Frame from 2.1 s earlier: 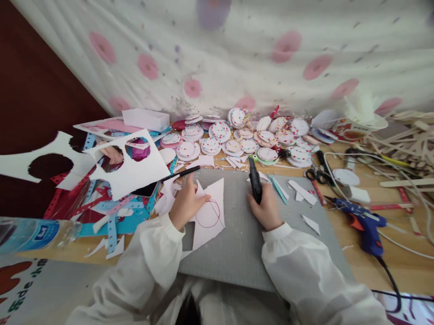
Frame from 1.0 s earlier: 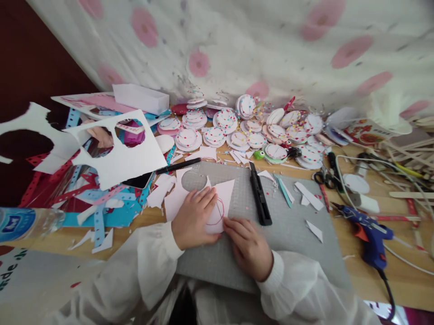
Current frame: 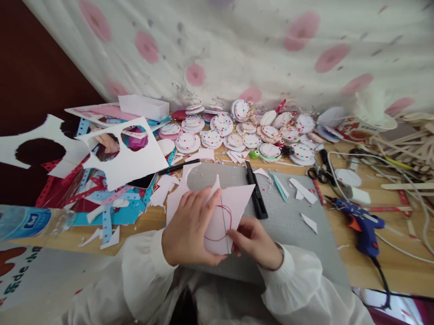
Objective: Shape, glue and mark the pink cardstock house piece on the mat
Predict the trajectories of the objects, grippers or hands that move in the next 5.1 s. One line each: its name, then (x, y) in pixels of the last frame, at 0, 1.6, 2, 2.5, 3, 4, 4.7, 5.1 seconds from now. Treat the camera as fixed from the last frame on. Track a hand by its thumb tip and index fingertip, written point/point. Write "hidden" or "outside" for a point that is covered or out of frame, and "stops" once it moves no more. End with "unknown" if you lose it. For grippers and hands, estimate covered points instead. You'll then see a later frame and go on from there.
pink cardstock piece with red circle: (216, 213) (197, 182) (217, 196) (217, 205) (220, 200) (218, 196) (216, 197) (216, 200)
black utility knife: (256, 192) (263, 187) (274, 190) (282, 188) (296, 195) (278, 202) (252, 209) (249, 214)
left hand: (221, 253)/(222, 192) (231, 186)/(224, 169) (220, 235)/(229, 183) (205, 234)/(229, 202) (215, 224)/(217, 183) (212, 214)/(223, 174) (220, 212)/(220, 173) (218, 206)/(220, 173)
right hand: (223, 229)/(224, 234) (260, 194)/(260, 184) (264, 193)/(271, 189) (281, 188)/(274, 183) (313, 190)/(298, 176) (254, 193)/(252, 181) (233, 205)/(226, 197) (231, 207)/(223, 202)

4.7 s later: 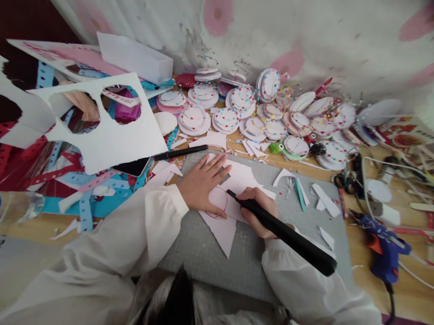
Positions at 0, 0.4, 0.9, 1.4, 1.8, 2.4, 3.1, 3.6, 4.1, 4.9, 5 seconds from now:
pink cardstock piece with red circle: (224, 196) (223, 200) (224, 197) (223, 198) (223, 197) (223, 195) (223, 192) (222, 185) (218, 180) stops
black utility knife: (279, 230) (274, 235) (270, 239) (265, 247) (253, 258) (249, 266) (340, 301) (278, 257) (300, 250) (256, 243) (256, 245)
left hand: (227, 216)/(231, 167) (225, 207)/(231, 167) (223, 182)/(229, 163) stops
right hand: (245, 211)/(240, 203) (242, 214)/(234, 207) (242, 216)/(235, 210) (238, 219)/(236, 215) (232, 225)/(233, 221) (229, 228)/(230, 226) (277, 226)/(283, 226) (234, 211)/(238, 211) (251, 200)/(257, 202) (222, 206)/(221, 207) (221, 208)/(220, 209)

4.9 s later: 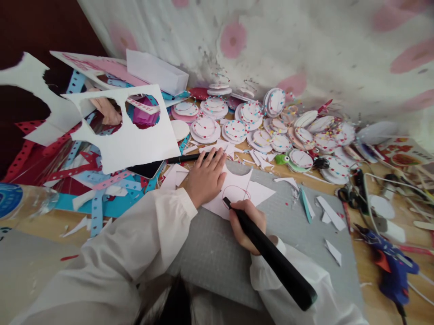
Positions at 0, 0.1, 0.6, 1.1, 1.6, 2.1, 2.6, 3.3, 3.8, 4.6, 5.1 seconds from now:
pink cardstock piece with red circle: (229, 185) (229, 185) (228, 186) (231, 195) (231, 200) (230, 199) (228, 198) (227, 197) (227, 198) (228, 200) (230, 208)
black utility knife: (267, 250) (267, 252) (272, 249) (268, 279) (270, 284) (271, 275) (268, 280) (280, 270) (287, 276) (342, 235) (361, 244)
right hand: (232, 212)/(231, 212) (231, 213)/(231, 214) (234, 217)/(234, 218) (232, 235)/(232, 238) (230, 240)/(229, 243) (232, 241)/(231, 244) (230, 242)/(230, 248) (234, 249)/(245, 253) (238, 247)/(247, 250) (289, 208)/(294, 207) (310, 205)/(319, 206)

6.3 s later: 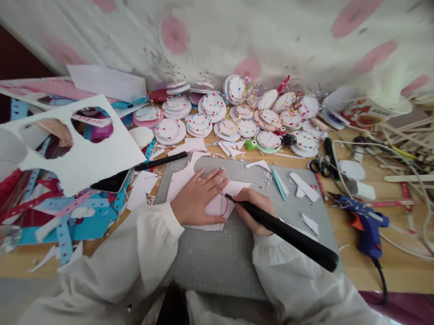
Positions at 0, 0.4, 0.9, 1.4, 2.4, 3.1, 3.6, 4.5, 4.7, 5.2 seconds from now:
black utility knife: (281, 229) (280, 229) (279, 232) (278, 234) (282, 243) (277, 252) (271, 246) (265, 258) (260, 261) (255, 266)
right hand: (237, 207)/(234, 205) (237, 206)/(231, 205) (235, 207)/(231, 207) (236, 209)/(232, 211) (239, 210)/(236, 211) (237, 214)/(235, 213) (235, 211)/(233, 211) (233, 217)/(234, 218) (231, 218)/(233, 219) (230, 219)/(232, 222)

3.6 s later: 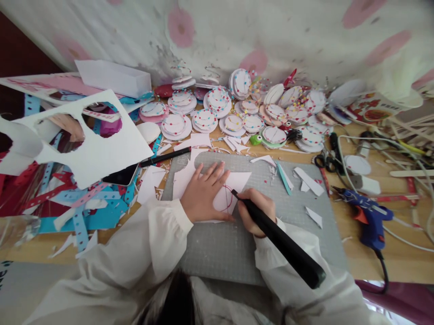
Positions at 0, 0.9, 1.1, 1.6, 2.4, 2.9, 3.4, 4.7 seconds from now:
pink cardstock piece with red circle: (214, 190) (213, 189) (213, 190) (214, 190) (215, 191) (215, 191) (214, 189) (199, 192)
black utility knife: (277, 236) (271, 247) (266, 249) (261, 254) (256, 271) (274, 271) (296, 258) (273, 217)
right hand: (241, 204)/(239, 203) (239, 209)/(240, 210) (237, 210)/(239, 211) (237, 211)/(238, 214) (232, 219)/(234, 221) (240, 220)/(241, 222) (275, 214)/(280, 209) (265, 222)/(274, 208)

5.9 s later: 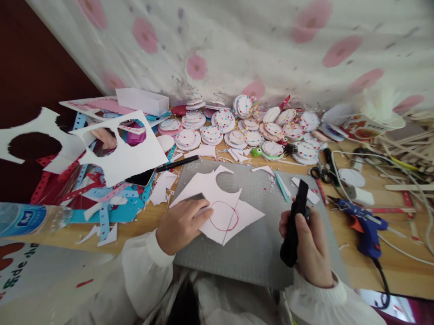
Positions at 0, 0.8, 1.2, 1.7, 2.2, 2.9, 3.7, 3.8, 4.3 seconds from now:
black utility knife: (294, 224) (287, 223) (284, 224) (339, 233) (290, 232) (260, 199) (256, 193) (257, 195) (255, 197)
left hand: (203, 216)/(213, 211) (197, 226)/(212, 211) (208, 214)/(207, 192) (221, 206)/(226, 178) (220, 204)/(241, 182) (220, 173)/(228, 169) (221, 174)/(228, 168) (221, 174)/(229, 167) (223, 179)/(230, 168)
right hand: (299, 216)/(292, 205) (289, 214)/(285, 210) (281, 217)/(291, 200) (333, 231)/(291, 205) (295, 226)/(296, 225) (241, 202)/(240, 200) (237, 196)/(236, 195) stops

